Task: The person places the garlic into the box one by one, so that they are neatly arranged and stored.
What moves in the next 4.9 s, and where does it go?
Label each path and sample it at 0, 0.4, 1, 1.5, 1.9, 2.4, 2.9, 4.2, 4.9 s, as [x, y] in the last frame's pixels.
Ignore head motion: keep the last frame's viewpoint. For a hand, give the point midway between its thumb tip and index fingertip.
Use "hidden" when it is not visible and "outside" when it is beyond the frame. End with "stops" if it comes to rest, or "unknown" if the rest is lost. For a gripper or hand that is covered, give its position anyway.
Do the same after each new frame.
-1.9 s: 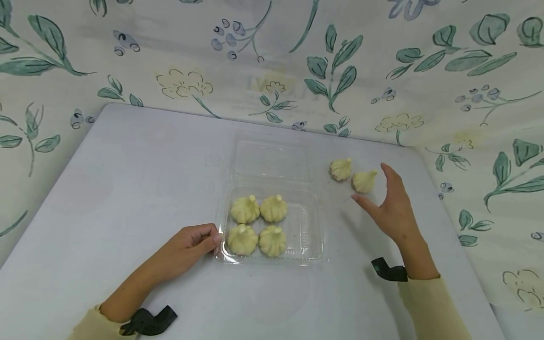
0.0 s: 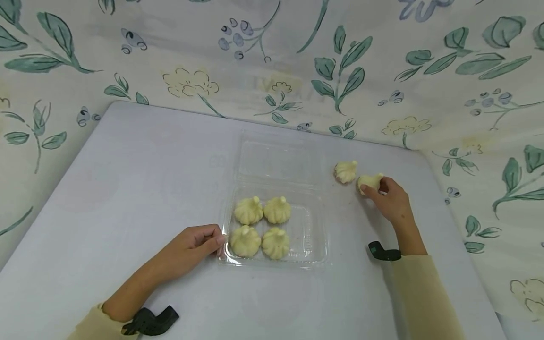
garlic bulb: [368, 185] [368, 184] [368, 184] [369, 185] [370, 185] [371, 185] [374, 183] [339, 186] [309, 206]

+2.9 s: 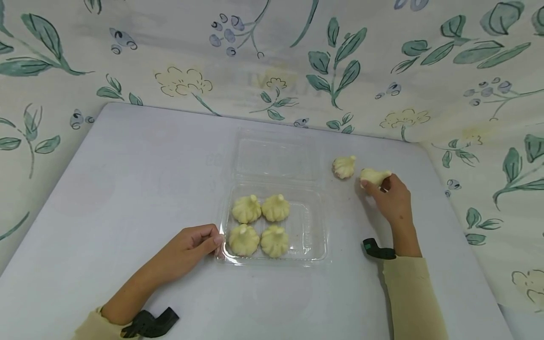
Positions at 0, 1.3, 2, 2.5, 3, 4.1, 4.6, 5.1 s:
garlic bulb: [372, 178] [336, 182] [306, 203] [299, 235] [297, 236] [297, 216] stops
right hand: [367, 179] [330, 183] [306, 200] [300, 211] [291, 229] [297, 211] [296, 207] [291, 210]

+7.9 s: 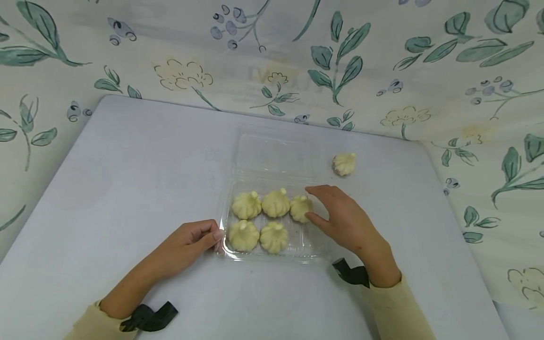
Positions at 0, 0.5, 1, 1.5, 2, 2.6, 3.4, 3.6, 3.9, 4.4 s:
right hand: [301, 204] [313, 199] [334, 181] [346, 161] [342, 156] [342, 159] [342, 160] [344, 160] [347, 160] [348, 164]

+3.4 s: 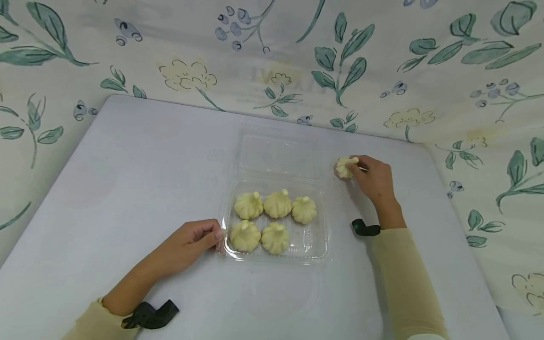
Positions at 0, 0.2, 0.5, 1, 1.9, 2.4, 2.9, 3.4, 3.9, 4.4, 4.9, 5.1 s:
garlic bulb: [345, 167] [345, 167] [348, 168] [347, 171] [319, 216] [309, 228] [304, 235] [300, 239] [300, 240] stops
left hand: [214, 242] [214, 242] [214, 241] [214, 241] [215, 241] [215, 241] [215, 241] [215, 241] [214, 241] [214, 241] [216, 234] [212, 211]
right hand: [345, 161] [346, 162] [350, 162] [350, 165] [320, 210] [308, 222] [301, 230] [295, 235] [295, 235] [296, 232] [310, 218] [317, 205]

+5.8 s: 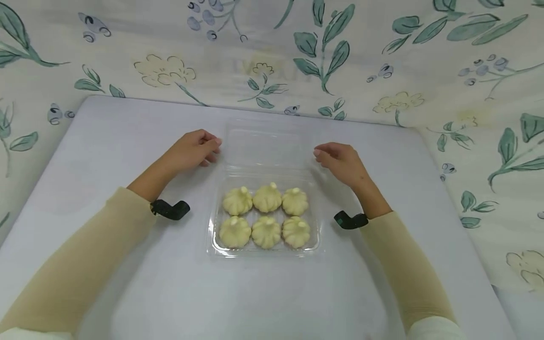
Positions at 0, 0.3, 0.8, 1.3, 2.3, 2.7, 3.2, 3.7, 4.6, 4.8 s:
left hand: [213, 142] [216, 141] [217, 142] [216, 131] [206, 153] [198, 174] [200, 195] [202, 211] [206, 235] [207, 236]
right hand: [310, 151] [306, 152] [305, 151] [310, 147] [323, 167] [324, 185] [318, 201] [317, 205] [317, 221] [319, 226]

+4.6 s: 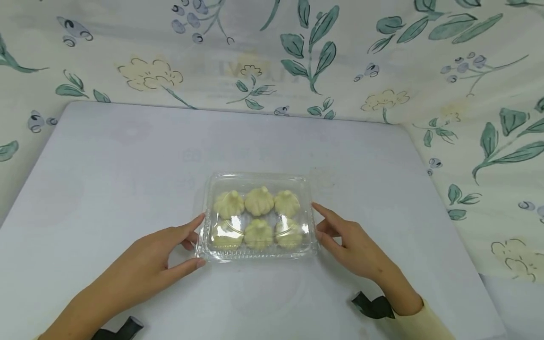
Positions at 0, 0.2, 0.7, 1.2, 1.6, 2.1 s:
clear plastic clamshell box: [258, 216] [258, 217] [258, 217] [258, 212] [259, 203] [260, 193]
left hand: [199, 240] [200, 240] [197, 244] [199, 237] [202, 226] [204, 215]
right hand: [310, 221] [312, 225] [308, 229] [307, 225] [307, 218] [306, 210]

